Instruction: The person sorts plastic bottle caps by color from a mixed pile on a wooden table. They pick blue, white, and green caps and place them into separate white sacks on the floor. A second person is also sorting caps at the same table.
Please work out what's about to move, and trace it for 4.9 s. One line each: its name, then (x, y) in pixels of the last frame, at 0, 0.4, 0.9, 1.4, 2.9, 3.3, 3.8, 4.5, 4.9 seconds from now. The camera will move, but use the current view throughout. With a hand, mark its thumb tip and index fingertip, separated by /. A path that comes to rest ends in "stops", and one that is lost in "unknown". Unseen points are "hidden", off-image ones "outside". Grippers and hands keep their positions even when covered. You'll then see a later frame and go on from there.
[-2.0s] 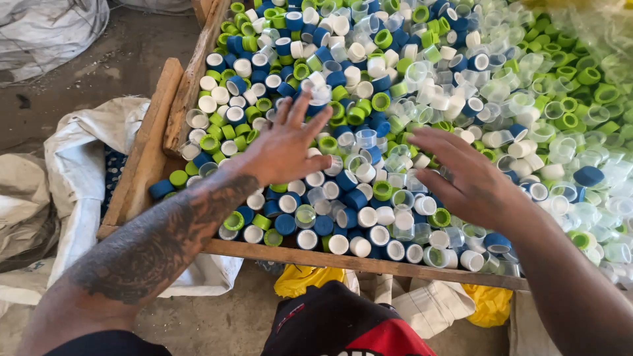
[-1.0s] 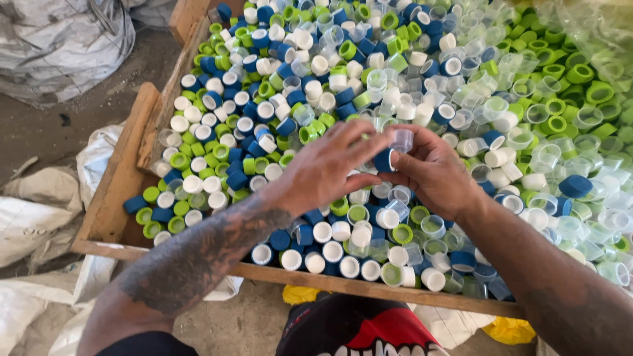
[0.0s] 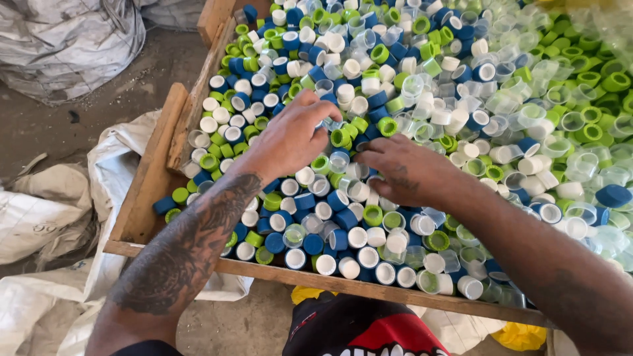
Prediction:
bunch of blue caps: (324, 124) (319, 131) (313, 138) (288, 96) (274, 118) (266, 111) (232, 110) (212, 107) (214, 108)
bunch of blue caps: hidden (387, 176) (414, 167) (367, 115) (390, 180) (405, 176) (355, 149) (304, 149) (283, 149)
left hand: (321, 134)/(339, 122) (306, 118)/(312, 107) (322, 156)/(314, 138) (301, 97)/(284, 104) (269, 139)/(287, 118) (269, 128)/(281, 108) (247, 123)/(247, 95) (224, 116)/(218, 87) (223, 117)/(218, 89)
right hand: (371, 183)/(357, 161) (379, 193)/(378, 182) (408, 191)/(391, 174) (377, 163)/(363, 138) (376, 192)/(370, 170) (406, 178)/(396, 146) (344, 161)/(331, 143) (304, 144)/(280, 153) (292, 144)/(271, 147)

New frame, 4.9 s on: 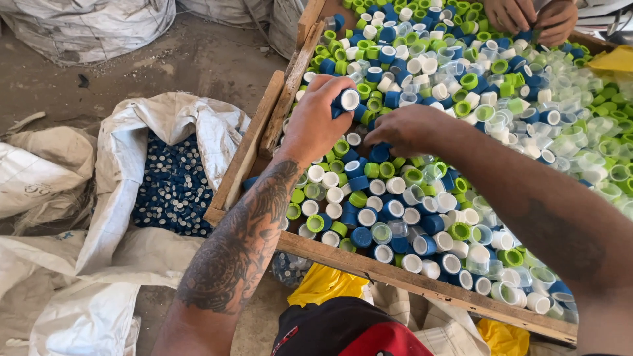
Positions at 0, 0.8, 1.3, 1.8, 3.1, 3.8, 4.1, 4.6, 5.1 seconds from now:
bunch of blue caps: (345, 102) (344, 104) (359, 114) (353, 116) (151, 332) (43, 219) (62, 206) (79, 191) (81, 177)
bunch of blue caps: (380, 151) (363, 172) (419, 212) (418, 204) (221, 295) (65, 196) (83, 191) (101, 181) (118, 167)
green cap: hidden hidden hidden hidden hidden (61, 213) (80, 209) (94, 201) (93, 185)
left hand: (350, 112)/(356, 86) (357, 113)/(356, 88) (367, 125)/(370, 102) (361, 127)/(362, 101) (155, 339)/(154, 311) (35, 212)/(48, 202) (54, 197)/(69, 192) (51, 178)/(91, 187) (81, 184)/(73, 172)
right hand: (392, 148)/(368, 148) (370, 185)/(345, 173) (437, 229)/(401, 211) (428, 222)/(404, 208) (219, 299)/(227, 268) (59, 188)/(68, 180) (73, 184)/(88, 179) (96, 160)/(105, 175) (122, 161)/(134, 156)

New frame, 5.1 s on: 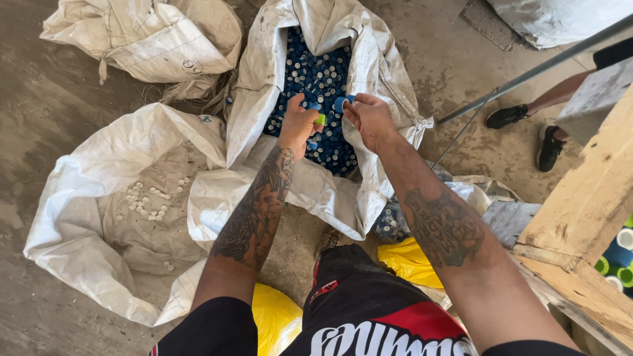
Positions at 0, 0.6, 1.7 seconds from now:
bunch of blue caps: (343, 104) (330, 111) hidden
green cap: (320, 120) (315, 181) outside
left hand: (317, 118)/(300, 95) (310, 178)/(300, 163) (467, 328)/(470, 314)
right hand: (355, 101)/(359, 95) (333, 98)/(336, 88) outside

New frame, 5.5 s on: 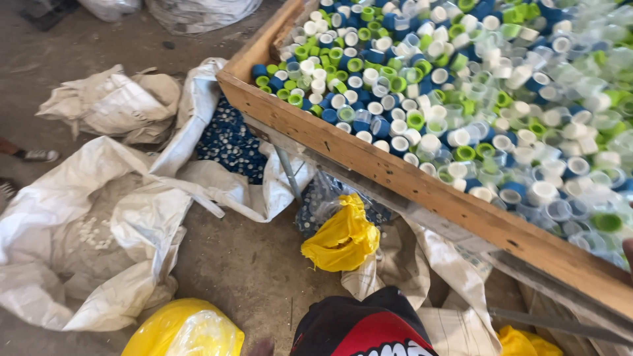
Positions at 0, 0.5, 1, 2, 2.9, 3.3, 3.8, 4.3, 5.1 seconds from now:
bunch of clear caps: hidden hidden hidden hidden (522, 72) (584, 76) (536, 95) (497, 109) (560, 100)
left hand: (271, 312)/(268, 305) (246, 303)/(232, 303) outside (380, 72)/(407, 53) (395, 73)/(415, 50) (401, 68)/(415, 44) (421, 62)/(430, 35) (482, 113)/(484, 95) (474, 77)/(485, 67)

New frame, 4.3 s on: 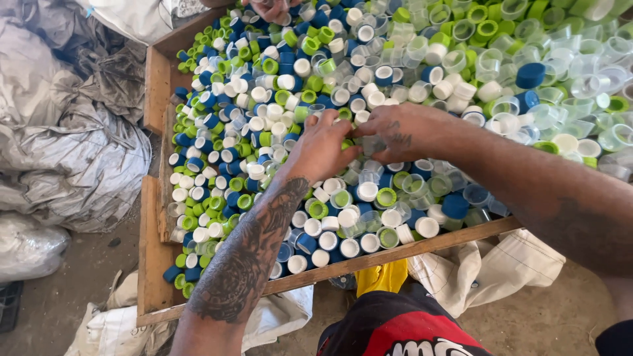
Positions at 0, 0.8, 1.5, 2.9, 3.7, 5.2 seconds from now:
bunch of clear caps: (370, 144) (407, 101) hidden (367, 112) (362, 99) (354, 118)
white cap: hidden hidden hidden (345, 128) (350, 113) hidden
left hand: (363, 152)/(350, 133) (325, 148)/(325, 133) (325, 150)/(334, 141) (362, 140)/(355, 134) (341, 116)/(353, 122) (383, 161)/(364, 97)
right hand: (375, 162)/(354, 135) (390, 122)/(393, 107) (386, 149)/(371, 140) (368, 121)/(355, 105) (359, 113)/(347, 95) (343, 127)/(338, 125)

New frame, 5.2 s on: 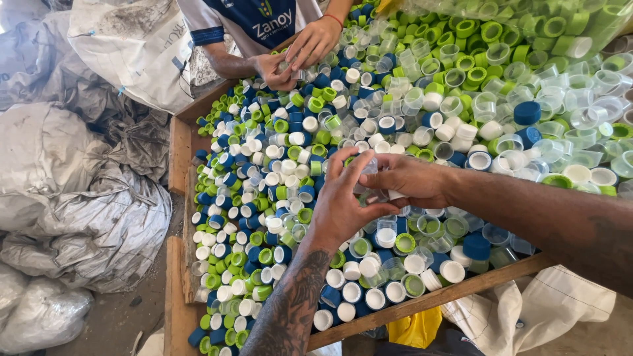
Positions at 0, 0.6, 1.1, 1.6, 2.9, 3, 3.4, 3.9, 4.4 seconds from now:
bunch of clear caps: (366, 170) (371, 175) (367, 177) (310, 170) (291, 290) (292, 288) (291, 296) (299, 273) (292, 290)
left hand: (399, 209)/(373, 150) (402, 206)/(389, 160) (395, 200)/(388, 186) (336, 183)/(324, 180) (310, 293)/(303, 284) (315, 291)/(303, 285) (297, 314)/(301, 284) (313, 278)/(302, 277) (305, 285)/(292, 278)
right hand: (357, 179)/(351, 177) (361, 195)/(354, 166) (382, 194)/(354, 160) (389, 170)/(373, 137) (360, 210)/(342, 201) (348, 221)/(343, 207) (352, 197)/(357, 195) (339, 219)/(351, 210) (351, 176)/(360, 174)

